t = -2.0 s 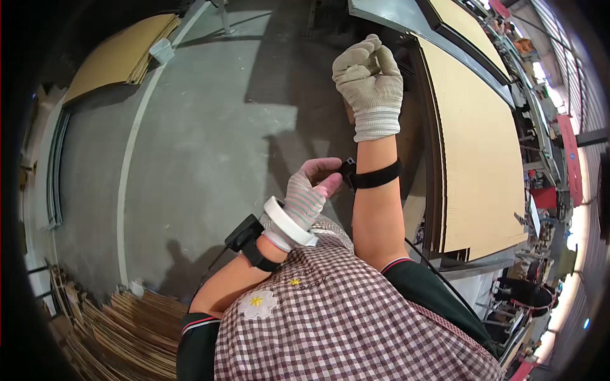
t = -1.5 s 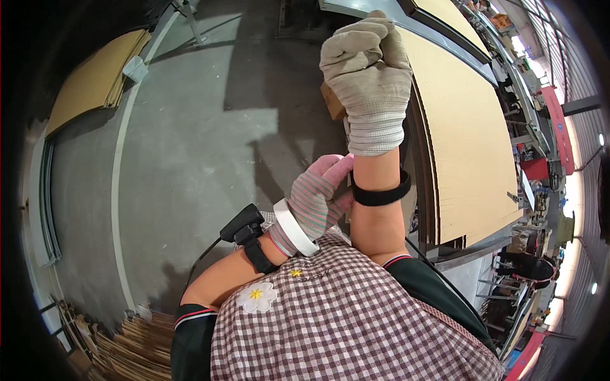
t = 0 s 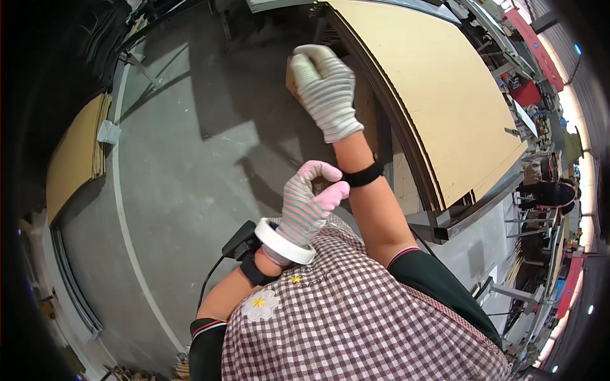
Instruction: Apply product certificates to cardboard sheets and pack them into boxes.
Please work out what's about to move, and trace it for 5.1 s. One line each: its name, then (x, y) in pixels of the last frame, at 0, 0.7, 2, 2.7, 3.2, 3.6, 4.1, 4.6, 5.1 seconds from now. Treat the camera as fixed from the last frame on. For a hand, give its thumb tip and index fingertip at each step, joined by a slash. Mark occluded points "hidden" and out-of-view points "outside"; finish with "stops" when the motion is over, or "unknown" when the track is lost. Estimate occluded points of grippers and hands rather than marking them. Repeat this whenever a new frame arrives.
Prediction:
large stack of tan cardboard sheets: (434, 95) (434, 95) (437, 84) (425, 84) (436, 102) (446, 103) (426, 94) stops
left hand: (342, 189)/(335, 178) (360, 151)/(347, 137) (305, 6)/(302, 3) outside/(341, 3) (364, 0)/(358, 9) outside (458, 130)/(462, 132) (287, 122)/(284, 124) (249, 153)/(247, 156)
right hand: (299, 57)/(297, 53) (319, 99)/(322, 98) (465, 219)/(466, 228) (492, 203)/(479, 204) (482, 195)/(479, 214) (473, 174)/(484, 188) (388, 89)/(387, 88) (338, 209)/(338, 215) (374, 122)/(394, 129)

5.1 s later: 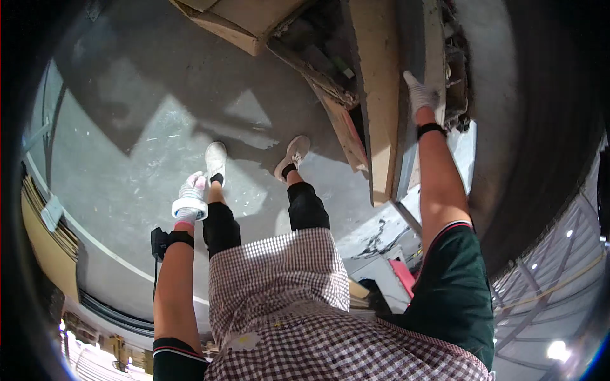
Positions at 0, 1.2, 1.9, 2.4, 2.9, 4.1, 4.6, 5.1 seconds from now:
large stack of tan cardboard sheets: (521, 92) (521, 92) (521, 92) (521, 92) (528, 116) (546, 74) (553, 76) (516, 42)
long gray metal bar: (410, 86) (229, 316) (390, 288) (443, 121) (474, 195) (490, 108) (506, 87) (455, 50)
right hand: (404, 73)/(431, 79) (348, 359)/(329, 318) (430, 302)/(423, 296) (438, 279)/(434, 269) (447, 280)/(444, 270) (453, 271)/(452, 265) (462, 269)/(462, 259) (461, 211)/(460, 204)

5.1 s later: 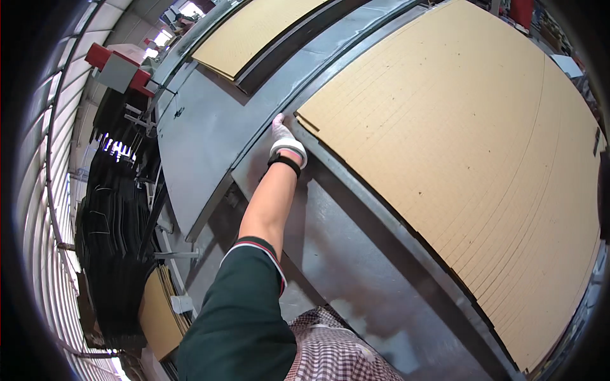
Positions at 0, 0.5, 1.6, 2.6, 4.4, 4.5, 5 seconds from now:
large stack of tan cardboard sheets: (472, 157) (473, 162) (488, 201) (503, 153) (462, 194) (463, 185) (468, 178)
long gray metal bar: (405, 238) (403, 249) (424, 275) (380, 284) (381, 278) (387, 274) (396, 257)
left hand: (276, 116)/(282, 121) (265, 113)/(278, 116) (237, 94)/(248, 94) (263, 71)/(262, 68) (251, 121)/(266, 124) (254, 117)/(267, 119) (261, 111)/(273, 114)
right hand: (528, 338)/(529, 331) (531, 356)/(532, 349) (522, 372)/(523, 365) (541, 361)/(537, 359) outside outside outside

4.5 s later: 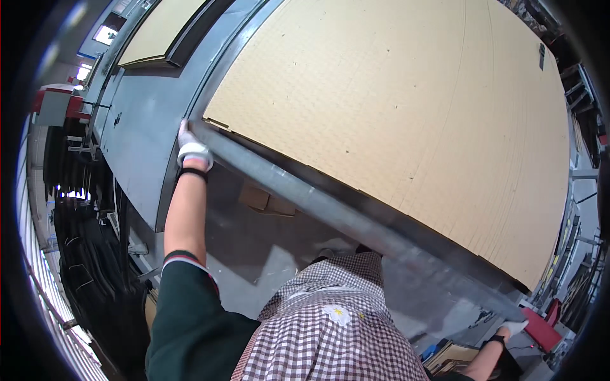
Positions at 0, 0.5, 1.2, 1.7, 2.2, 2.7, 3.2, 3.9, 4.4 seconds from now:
large stack of tan cardboard sheets: (405, 114) (398, 110) (393, 103) (400, 102) (394, 105) (394, 107) (405, 108) (385, 19) (385, 19)
long gray metal bar: (357, 224) (360, 205) (358, 210) (365, 185) (372, 184) (370, 186) (385, 184) (368, 250) hidden
left hand: (175, 121)/(188, 118) (180, 112)/(192, 110) (173, 114)/(183, 112) (181, 98)/(191, 97) (172, 93)/(181, 90) (176, 92)/(185, 89) (187, 85)/(197, 85) (340, 252)/(342, 242) (346, 267)/(355, 256)
right hand: (528, 310)/(528, 299) (535, 294)/(531, 284) (534, 298)/(530, 291) (537, 286)/(532, 278) (539, 282)/(536, 275) (535, 279)/(533, 270) (545, 291)/(543, 283) (466, 297)/(454, 280) (389, 255)/(391, 249)

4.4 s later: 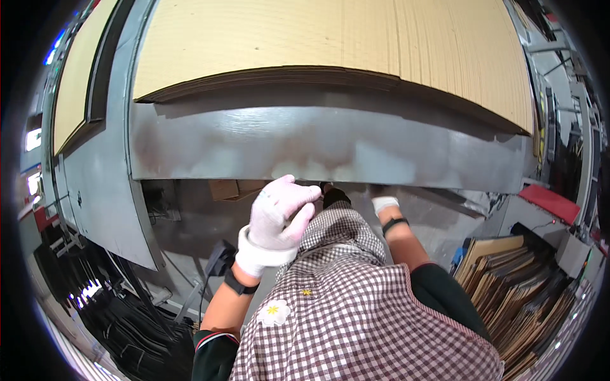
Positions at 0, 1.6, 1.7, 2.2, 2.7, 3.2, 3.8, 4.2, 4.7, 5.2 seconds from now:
right hand: (374, 180)/(375, 173) (530, 183)/(528, 181) (529, 161)/(526, 161) (538, 112)/(536, 114) (526, 54)/(525, 57) outside unknown

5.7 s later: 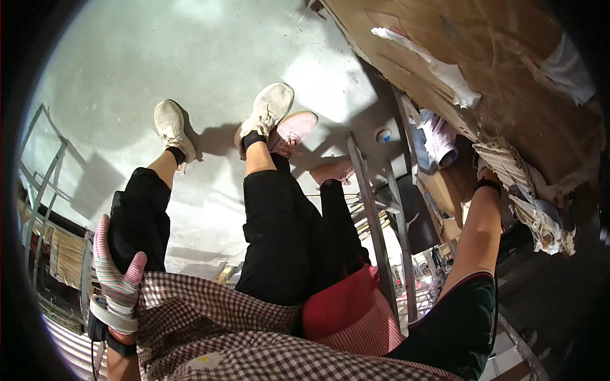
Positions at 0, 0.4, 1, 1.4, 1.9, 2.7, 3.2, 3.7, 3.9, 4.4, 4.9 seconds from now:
bundle of white certificate slips: hidden hidden hidden (446, 211) hidden hidden (91, 360) (86, 353) (85, 351) (82, 352) (75, 346)
single white certificate with red print: hidden hidden hidden hidden hidden hidden hidden hidden (79, 347) (73, 332) (71, 318)
right hand: (473, 158)/(483, 153) (486, 164)/(496, 158) (473, 202)/(484, 194) (483, 230)/(483, 209) unknown

